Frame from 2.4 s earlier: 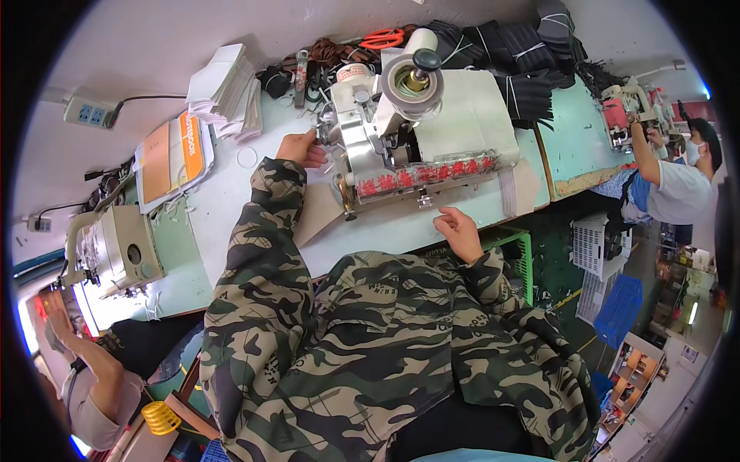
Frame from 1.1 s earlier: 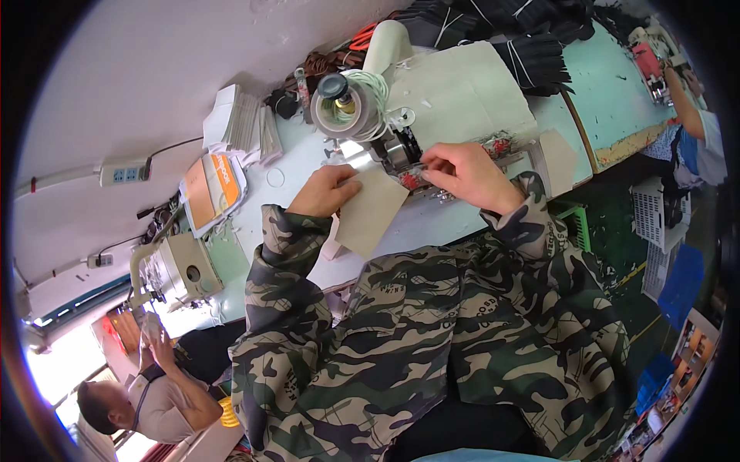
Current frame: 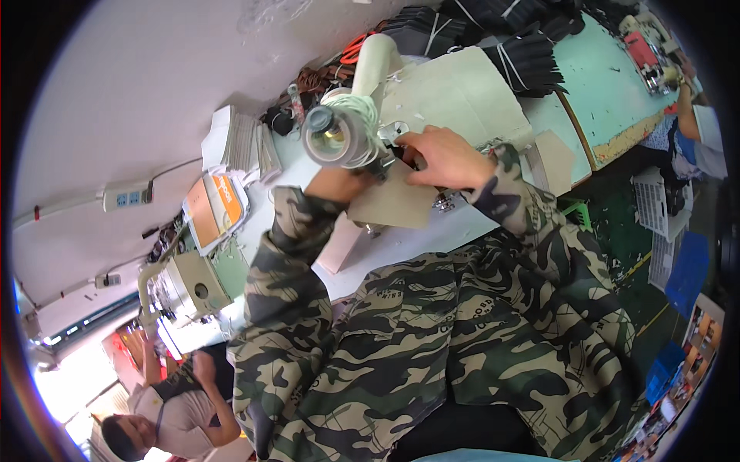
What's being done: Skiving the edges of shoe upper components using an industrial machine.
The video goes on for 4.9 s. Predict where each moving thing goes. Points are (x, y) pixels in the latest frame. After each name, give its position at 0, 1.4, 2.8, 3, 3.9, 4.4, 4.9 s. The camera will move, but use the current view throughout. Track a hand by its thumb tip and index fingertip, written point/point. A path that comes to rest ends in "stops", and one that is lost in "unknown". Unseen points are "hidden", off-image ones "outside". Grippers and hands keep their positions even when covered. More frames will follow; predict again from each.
beige and white shoe upper piece: (394, 201) (486, 109) stops
beige and white shoe upper piece: (338, 246) (338, 246) (377, 227) (369, 216) (415, 193) (416, 192) (486, 97)
left hand: (378, 175)/(375, 160) (334, 224)/(327, 211) (370, 205)/(370, 211) (363, 189)/(364, 188) (384, 180)/(384, 173) (384, 178)/(382, 169) (336, 198)/(327, 194)
right hand: (413, 169)/(402, 144) (414, 183)/(417, 160) (417, 217)/(421, 213) (419, 202)/(421, 189) (432, 168)/(429, 153) (434, 177)/(431, 154) (513, 113)/(511, 98)

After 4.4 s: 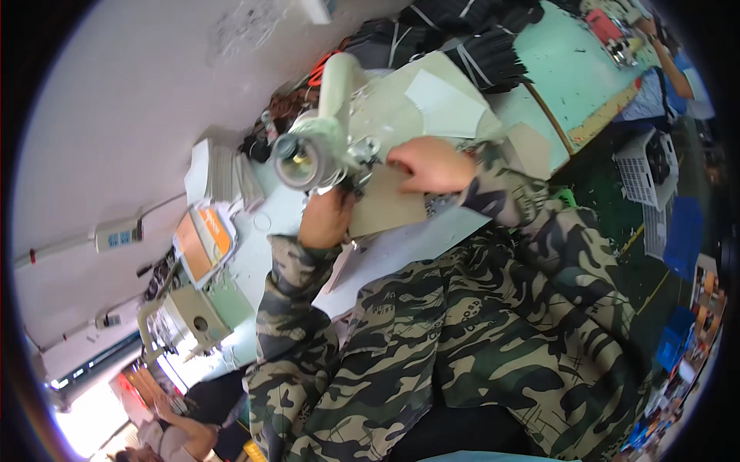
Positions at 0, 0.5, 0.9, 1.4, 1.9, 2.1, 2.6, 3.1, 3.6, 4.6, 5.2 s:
beige and white shoe upper piece: (386, 204) (443, 100) (451, 110) (451, 110) (451, 110) (451, 110) (451, 110) (451, 110) hidden hidden hidden
beige and white shoe upper piece: (340, 268) (340, 268) (340, 268) (349, 238) (390, 223) (365, 248) (381, 215) (402, 109) (457, 113) stops
beige and white shoe upper piece: hidden hidden hidden (326, 265) (326, 265) (326, 265) (326, 265) (326, 265) (326, 265) (397, 223) (377, 220)
left hand: (354, 195)/(351, 187) (310, 222)/(301, 219) (311, 241)/(304, 236) (335, 214)/(336, 218) (351, 218)/(358, 222) (347, 223)/(347, 232) (355, 202)/(356, 182) (320, 198)/(314, 198) (318, 243)/(306, 233) (358, 223)/(363, 229) (352, 195)/(356, 170)
right hand: (403, 187)/(397, 165) (471, 110)/(467, 96) (287, 185)/(284, 142) (389, 181)/(386, 168) (397, 200)/(398, 194) (401, 238)/(407, 234) (397, 185)/(380, 164) (426, 121)/(419, 102) (272, 175)/(270, 132) (400, 201)/(400, 195) (396, 185)/(382, 162)

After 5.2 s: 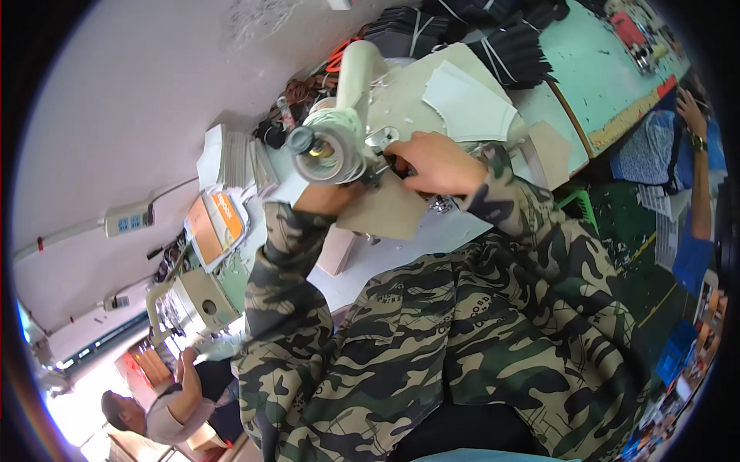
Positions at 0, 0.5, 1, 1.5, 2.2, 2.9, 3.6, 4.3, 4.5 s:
beige and white shoe upper piece: (385, 210) (469, 95) (474, 104) (474, 104) (474, 104) hidden hidden hidden hidden
beige and white shoe upper piece: (335, 251) (335, 251) (362, 229) (408, 205) (390, 207) (470, 103) stops
beige and white shoe upper piece: hidden hidden (335, 256) (335, 256) (335, 256) (335, 256) (385, 217) (358, 228) (378, 211)
left hand: (361, 184)/(366, 159) (325, 231)/(316, 222) (345, 208)/(346, 210) (359, 192)/(360, 197) (365, 179)/(366, 156) (323, 239)/(314, 227) (359, 201)/(360, 205) (343, 203)/(338, 210) (361, 188)/(360, 189)
right hand: (406, 176)/(393, 152) (470, 133)/(466, 127) (416, 196)/(414, 185) (409, 186)/(404, 174) (412, 181)/(394, 156) (300, 177)/(304, 126) (402, 181)/(398, 163) (403, 210)/(408, 204) (409, 190)/(400, 168)

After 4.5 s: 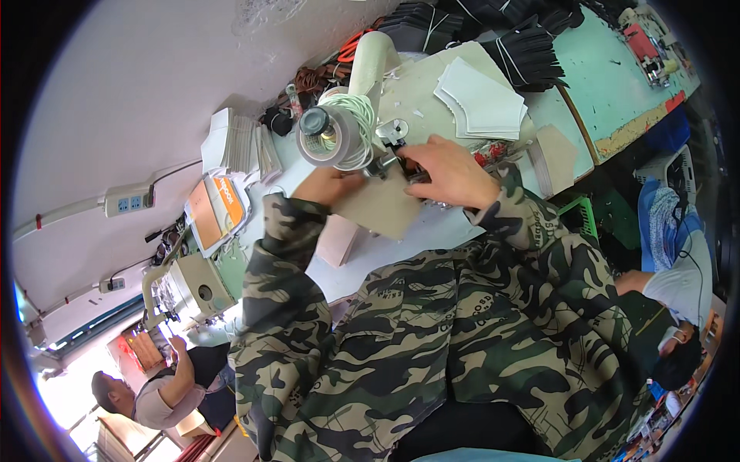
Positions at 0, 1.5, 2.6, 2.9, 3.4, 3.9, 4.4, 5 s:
beige and white shoe upper piece: (380, 204) (476, 100) (476, 100) (476, 100) (476, 100) hidden hidden hidden
beige and white shoe upper piece: (335, 243) (335, 243) (386, 215) (403, 208) (378, 207) (476, 97) stops
left hand: (364, 182)/(362, 183) (319, 229)/(317, 224) (367, 183)/(367, 192) (368, 207)/(372, 214) (358, 177)/(360, 169) (327, 225)/(318, 214) (330, 228)/(325, 218) (331, 226)/(322, 220)
right hand: (412, 185)/(404, 162) (413, 206)/(411, 191) (408, 179)/(400, 153) (406, 186)/(406, 180) (414, 189)/(404, 163) (468, 144)/(467, 131) (413, 202)/(415, 188) (411, 168)/(417, 166)

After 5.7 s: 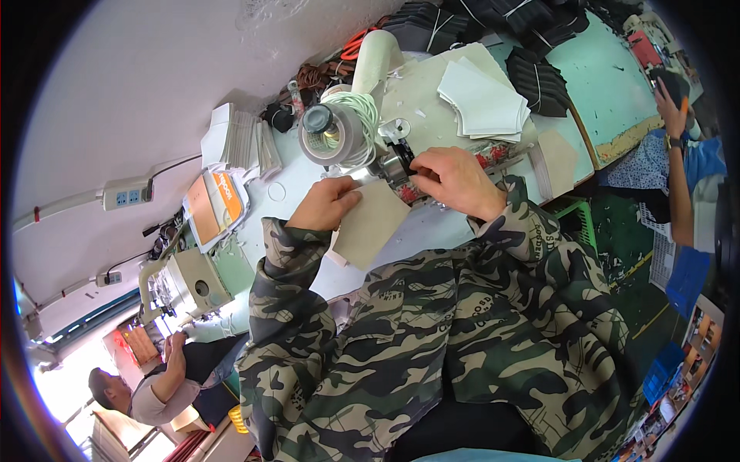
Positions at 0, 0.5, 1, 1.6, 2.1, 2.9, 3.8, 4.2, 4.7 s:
beige and white shoe upper piece: (370, 223) (405, 207) (366, 220) (411, 187) (484, 98) (484, 98) (484, 98) (484, 98) hidden
beige and white shoe upper piece: (335, 256) (335, 256) (335, 256) (335, 256) (335, 256) (357, 239) (368, 223) (407, 192) (486, 100)
left hand: (357, 196)/(358, 197) (383, 178)/(377, 193) (351, 196)/(350, 203) (372, 180)/(373, 166) (331, 227)/(324, 213) (342, 216)/(342, 219) (353, 191)/(354, 202) (375, 178)/(378, 157) (333, 223)/(324, 209)
right hand: (418, 180)/(420, 169) (407, 178)/(398, 153) (409, 211)/(413, 207) (424, 161)/(411, 136) (458, 157)/(459, 135) (396, 140)/(395, 112) (411, 225)/(418, 223) (418, 171)/(411, 146) (440, 191)/(440, 174)

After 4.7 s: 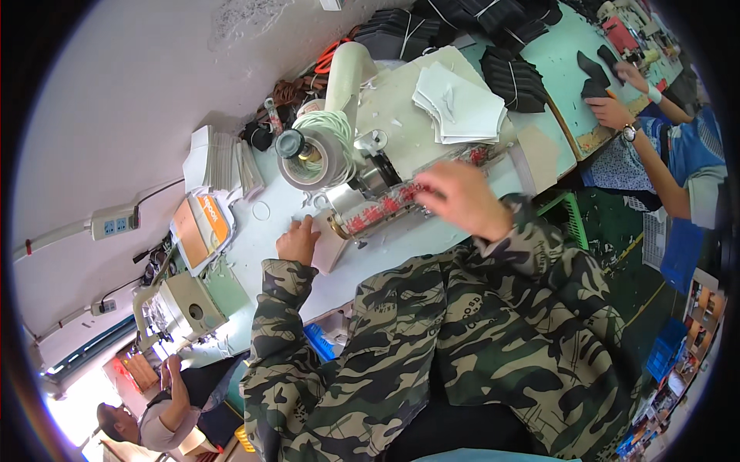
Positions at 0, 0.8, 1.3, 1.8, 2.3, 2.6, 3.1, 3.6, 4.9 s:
beige and white shoe upper piece: (328, 244) (370, 228) (365, 242) (368, 216) (406, 194) (459, 100) (459, 100) (459, 100) hidden
beige and white shoe upper piece: hidden (327, 251) (327, 251) (327, 251) (327, 251) (327, 251) (348, 247) (391, 218) (459, 96)
left hand: (319, 237)/(310, 224) (353, 203)/(353, 205) (348, 218)/(352, 230) (344, 185)/(346, 166) (316, 205)/(308, 195) (320, 233)/(309, 219) (326, 219)/(327, 224) (351, 193)/(351, 188) (317, 230)/(309, 218)
right hand: (423, 198)/(422, 181) (399, 192)/(395, 174) (394, 218)/(396, 213) (394, 191)/(387, 170) (419, 172)/(412, 164) (463, 139)/(462, 125) (411, 195)/(407, 180) (387, 184)/(383, 164) (457, 146)/(453, 128)

